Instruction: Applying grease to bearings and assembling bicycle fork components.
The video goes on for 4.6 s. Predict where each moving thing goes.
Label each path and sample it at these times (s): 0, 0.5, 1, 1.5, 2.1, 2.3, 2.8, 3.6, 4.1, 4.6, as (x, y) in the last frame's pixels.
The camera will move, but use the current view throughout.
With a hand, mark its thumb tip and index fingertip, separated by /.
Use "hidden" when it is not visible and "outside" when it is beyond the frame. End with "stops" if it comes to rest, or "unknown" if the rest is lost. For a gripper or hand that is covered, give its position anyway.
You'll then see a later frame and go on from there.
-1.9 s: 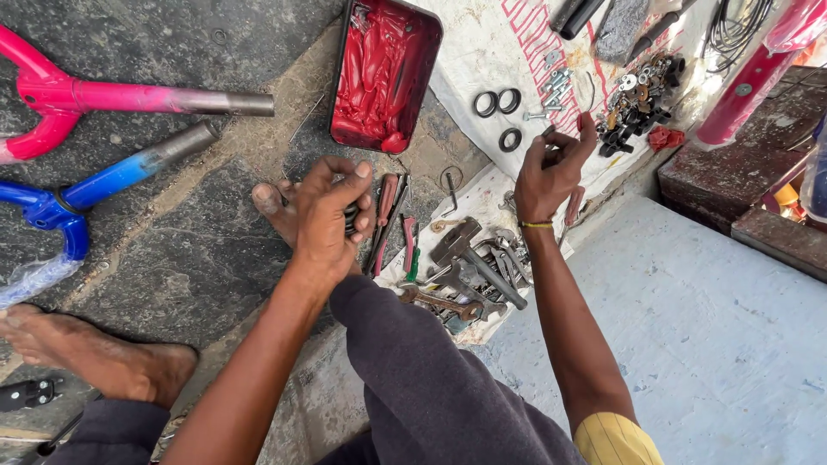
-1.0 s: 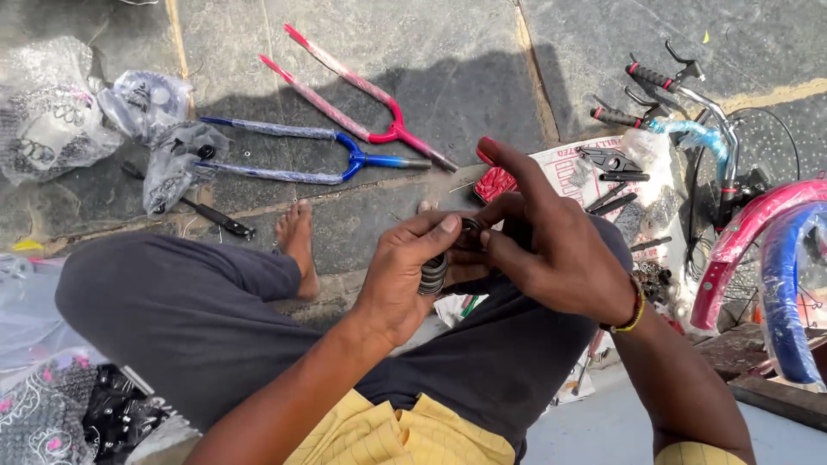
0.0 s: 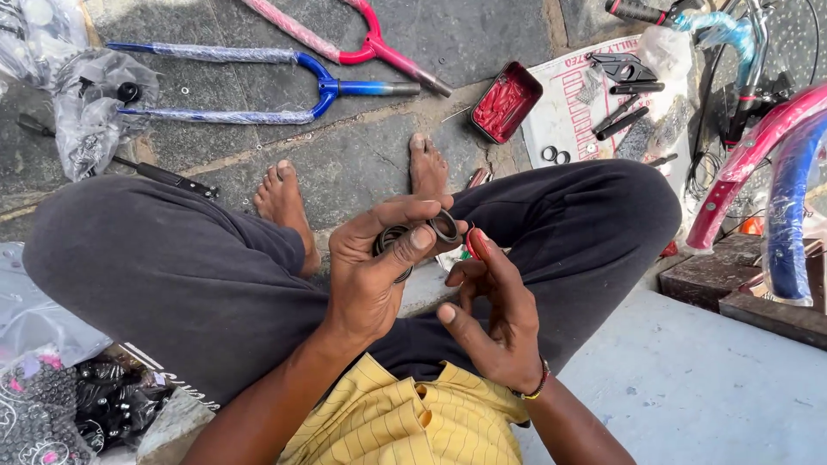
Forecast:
stack of dark metal bearing rings: (392, 248) (415, 248) (424, 256) (410, 252) (407, 251) (404, 247) (410, 246) (412, 246) (408, 248) (427, 260)
dark metal bearing ring: (443, 225) (464, 233) (476, 254) (461, 230) (461, 232) (455, 228) (459, 228) (460, 226) (458, 228) (475, 245)
left hand: (424, 234)/(430, 208) (448, 249)/(454, 210) (458, 264)/(476, 230) (444, 245)/(454, 213) (441, 242)/(446, 215) (441, 242)/(445, 211) (446, 244)/(450, 213) (448, 242)/(450, 208) (446, 242)/(449, 209) (467, 264)/(471, 230)
right hand: (442, 313)/(477, 234) (492, 321)/(499, 231) (517, 330)/(496, 305) (512, 362)/(489, 325) (463, 334)/(464, 296) (458, 358)/(458, 325) (442, 333)/(456, 302) (446, 336)/(481, 232) (441, 336)/(475, 252) (488, 310)/(500, 266)

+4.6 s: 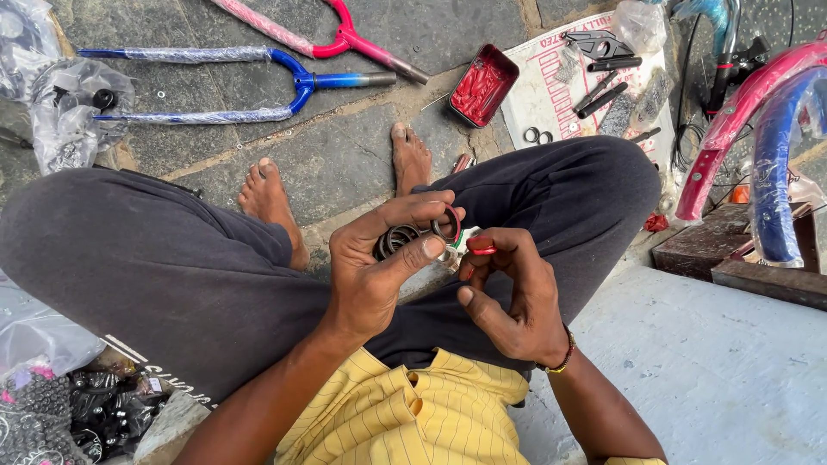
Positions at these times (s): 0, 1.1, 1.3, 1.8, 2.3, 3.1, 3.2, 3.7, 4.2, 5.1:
left hand: (438, 243)/(439, 209) (436, 243)/(434, 206) (431, 240)/(431, 201) (419, 229)/(423, 205) (422, 234)/(422, 200) (422, 234)/(424, 203) (428, 238)/(430, 204) (425, 237)/(422, 211) (429, 236)/(428, 203) (426, 235)/(424, 190)
right hand: (467, 290)/(474, 245) (453, 290)/(459, 265) (483, 295)/(512, 252) (462, 327)/(475, 264) (434, 323)/(447, 280) (448, 315)/(452, 267) (456, 312)/(459, 275) (431, 315)/(431, 285) (436, 325)/(439, 290) (449, 306)/(466, 283)

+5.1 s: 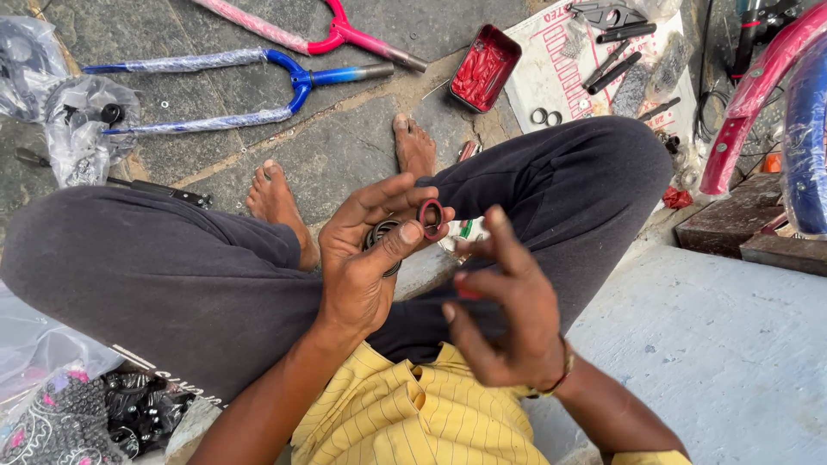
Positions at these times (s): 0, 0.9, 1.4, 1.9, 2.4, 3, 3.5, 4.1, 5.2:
stack of dark metal bearing rings: (382, 240) (290, 202) (353, 189) (417, 177) (405, 220) (379, 230) (405, 253) (393, 234) (375, 238)
dark metal bearing ring: (432, 217) (621, 132) (539, 110) (530, 98) stops
dark metal bearing ring: hidden hidden hidden hidden hidden (398, 241) (447, 221) (430, 206) (420, 212)
left hand: (414, 227)/(409, 180) (274, 162)/(286, 139) (298, 196)/(323, 188) (382, 151)/(419, 152) (380, 185)/(403, 177) (352, 193)/(390, 179) (384, 200)/(423, 208) (409, 222)/(412, 176) (412, 228)/(410, 199)
right hand: (444, 298)/(458, 274) (605, 139)/(649, 99) (532, 117)/(552, 82) unknown

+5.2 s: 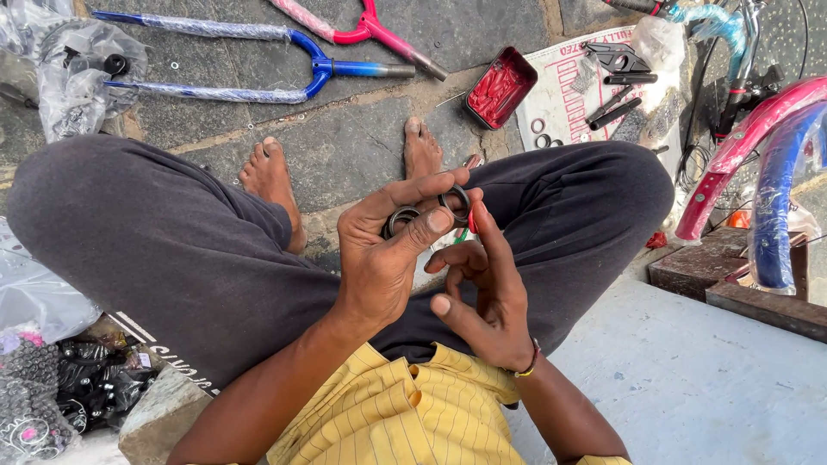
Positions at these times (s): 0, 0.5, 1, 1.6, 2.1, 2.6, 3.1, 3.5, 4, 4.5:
left hand: (443, 219)/(445, 190) (444, 219)/(450, 197) (446, 225)/(450, 197) (448, 227)/(448, 190) (451, 230)/(452, 193) (450, 226)/(454, 206) (447, 226)/(449, 196) (449, 227)/(450, 186) (447, 225)/(449, 206) (446, 227)/(449, 202)
right hand: (438, 302)/(477, 204) (447, 310)/(475, 214) (465, 334)/(489, 218) (436, 319)/(476, 216) (432, 307)/(476, 227) (430, 297)/(473, 222) (439, 304)/(481, 215) (438, 295)/(485, 220) (431, 305)/(470, 214) (436, 305)/(481, 222)

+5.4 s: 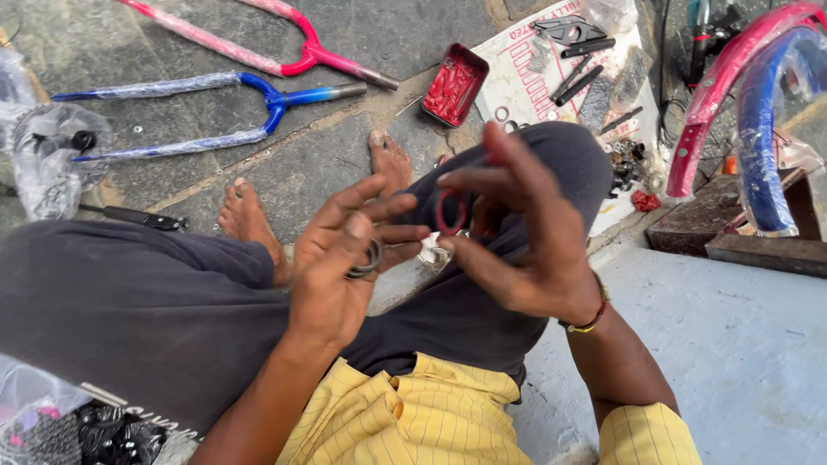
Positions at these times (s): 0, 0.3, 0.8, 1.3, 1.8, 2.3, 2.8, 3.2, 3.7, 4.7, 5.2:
stack of dark metal bearing rings: (363, 257) (285, 222) (322, 198) (363, 170) (348, 228) (339, 241) (360, 274) (332, 247) stops
dark metal bearing ring: (451, 211) (594, 99) (529, 109) (519, 100) stops
dark metal bearing ring: hidden hidden hidden hidden hidden hidden (401, 245) (382, 223) (380, 222) stops
left hand: (369, 227)/(378, 179) (280, 192)/(289, 169) (282, 199)/(293, 187) (348, 175)/(369, 144) (311, 193)/(347, 191) (305, 195)/(351, 183) (373, 235)/(389, 236) (363, 235)/(373, 202) (379, 239)/(374, 213) (371, 234)/(372, 209) (377, 238)/(372, 206)
right hand: (463, 234)/(527, 114) (578, 106)/(627, 70) (523, 122)/(542, 88) unknown

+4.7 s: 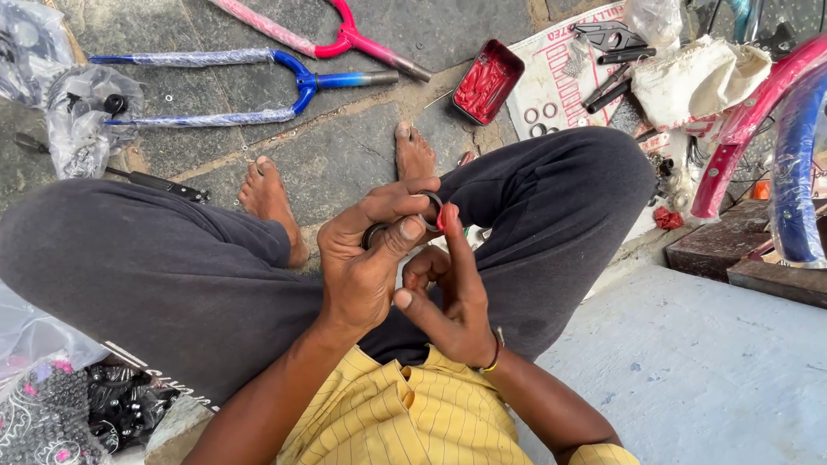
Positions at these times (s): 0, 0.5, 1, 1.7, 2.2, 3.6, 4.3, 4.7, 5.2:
left hand: (417, 225)/(421, 199) (422, 230)/(421, 197) (428, 233)/(428, 195) (421, 228)/(423, 194) (420, 227)/(422, 201) (427, 238)/(426, 206) stops
right hand: (404, 302)/(452, 212) (408, 310)/(455, 218) (420, 290)/(474, 203) (428, 285)/(472, 208) (415, 296)/(458, 207) (423, 296)/(470, 224) (420, 296)/(466, 233) (414, 308)/(463, 226) (424, 289)/(467, 208)

